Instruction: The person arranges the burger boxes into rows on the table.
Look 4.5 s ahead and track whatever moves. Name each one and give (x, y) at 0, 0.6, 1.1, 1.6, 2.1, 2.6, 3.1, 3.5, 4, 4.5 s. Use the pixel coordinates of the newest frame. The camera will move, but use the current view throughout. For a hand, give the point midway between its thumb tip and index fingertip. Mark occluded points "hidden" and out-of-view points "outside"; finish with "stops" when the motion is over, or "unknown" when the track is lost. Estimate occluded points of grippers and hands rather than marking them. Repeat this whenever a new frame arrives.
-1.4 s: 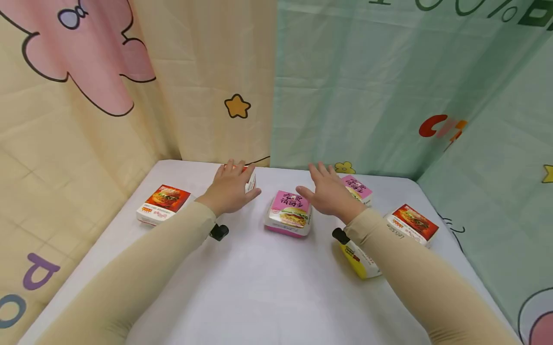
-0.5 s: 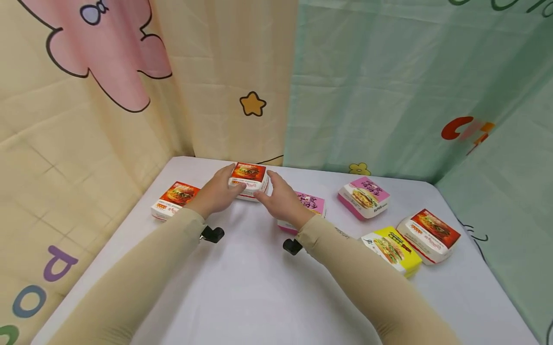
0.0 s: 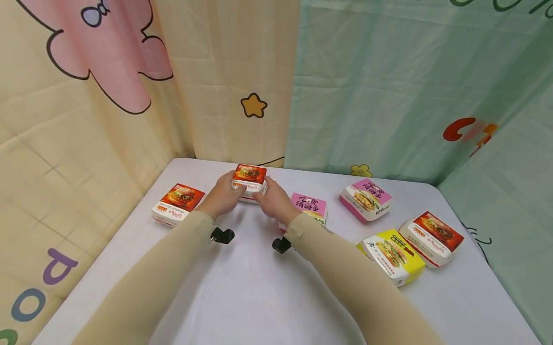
red and white burger box: (249, 181) (250, 181) (249, 183) (248, 185) (248, 187) (247, 189) (246, 196) (243, 207) (241, 220) (238, 236)
left hand: (237, 178) (236, 182) (233, 185) (233, 187) (233, 188) (232, 191) (230, 199) (227, 210) (224, 224) (224, 235)
right hand: (255, 185) (255, 187) (255, 189) (257, 189) (256, 190) (256, 192) (255, 200) (253, 211) (250, 225) (250, 239)

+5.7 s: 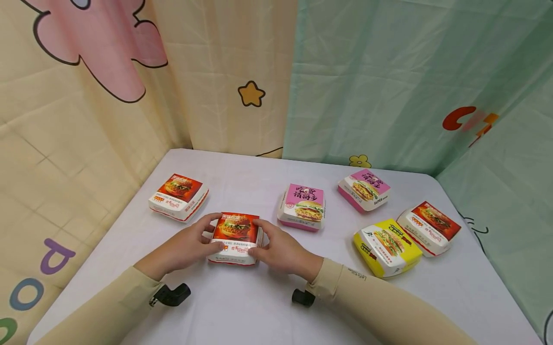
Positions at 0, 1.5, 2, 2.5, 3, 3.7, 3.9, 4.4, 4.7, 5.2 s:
red and white burger box: (179, 196) (179, 196) (179, 196) (179, 197) (185, 195) (211, 187) (219, 187) (234, 188) (236, 188) (242, 188)
left hand: (221, 233) (219, 228) (164, 189) (158, 195) (170, 195) (196, 187) (205, 185) (220, 184) (223, 184) (227, 186)
right hand: (247, 238) (249, 233) (252, 205) (232, 199) (215, 192) (235, 184) (236, 184) (242, 188) (245, 188) (249, 188)

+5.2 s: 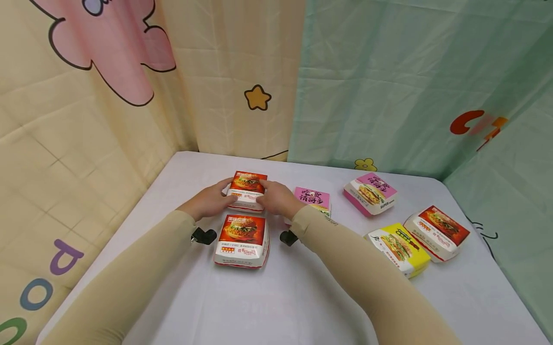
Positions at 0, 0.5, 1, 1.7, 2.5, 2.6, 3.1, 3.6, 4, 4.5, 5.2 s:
left hand: (233, 188) (236, 189) (237, 190) (236, 190) (237, 190) (237, 190) (237, 190) (237, 190) (237, 190) (236, 188) (240, 171)
right hand: (255, 190) (258, 192) (259, 192) (259, 192) (259, 192) (259, 192) (260, 192) (260, 192) (260, 192) (260, 190) (286, 179)

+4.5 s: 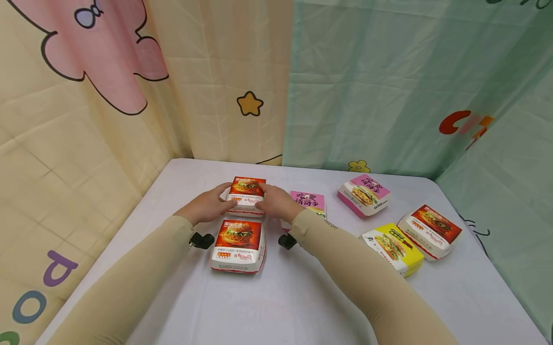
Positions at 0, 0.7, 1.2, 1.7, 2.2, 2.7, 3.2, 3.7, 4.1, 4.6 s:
left hand: (231, 193) (234, 176) (283, 201) (294, 216) (290, 212) (291, 212) (290, 212) (290, 212) (290, 210) (288, 205)
right hand: (255, 194) (280, 182) (306, 200) (314, 210) (317, 211) (317, 212) (317, 213) (317, 213) (316, 210) (315, 205)

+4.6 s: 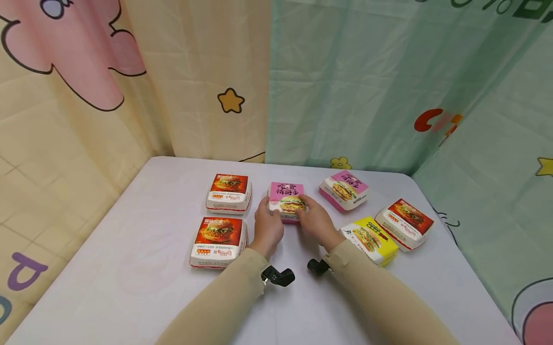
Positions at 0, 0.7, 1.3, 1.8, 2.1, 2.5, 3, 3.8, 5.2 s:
right hand: (297, 202) (295, 199) (294, 199) (295, 198) (294, 198) (295, 198) (295, 199) (297, 195) (367, 249)

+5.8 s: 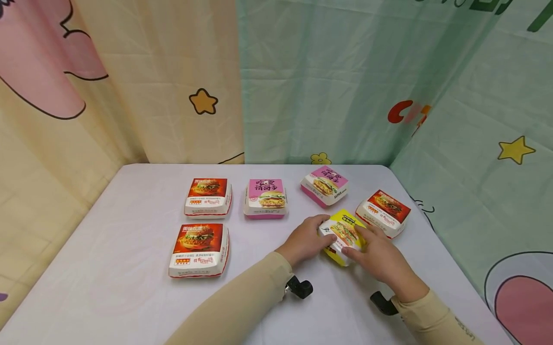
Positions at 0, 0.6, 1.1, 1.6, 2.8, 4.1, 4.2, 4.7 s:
yellow burger box: (345, 236) (338, 236) (331, 241) (324, 245) (286, 246) (271, 244) stops
left hand: (332, 227) (326, 231) (317, 238) (310, 243) (270, 246) unknown
right hand: (348, 241) (343, 240) (337, 242) (332, 245) (293, 245) (278, 241) stops

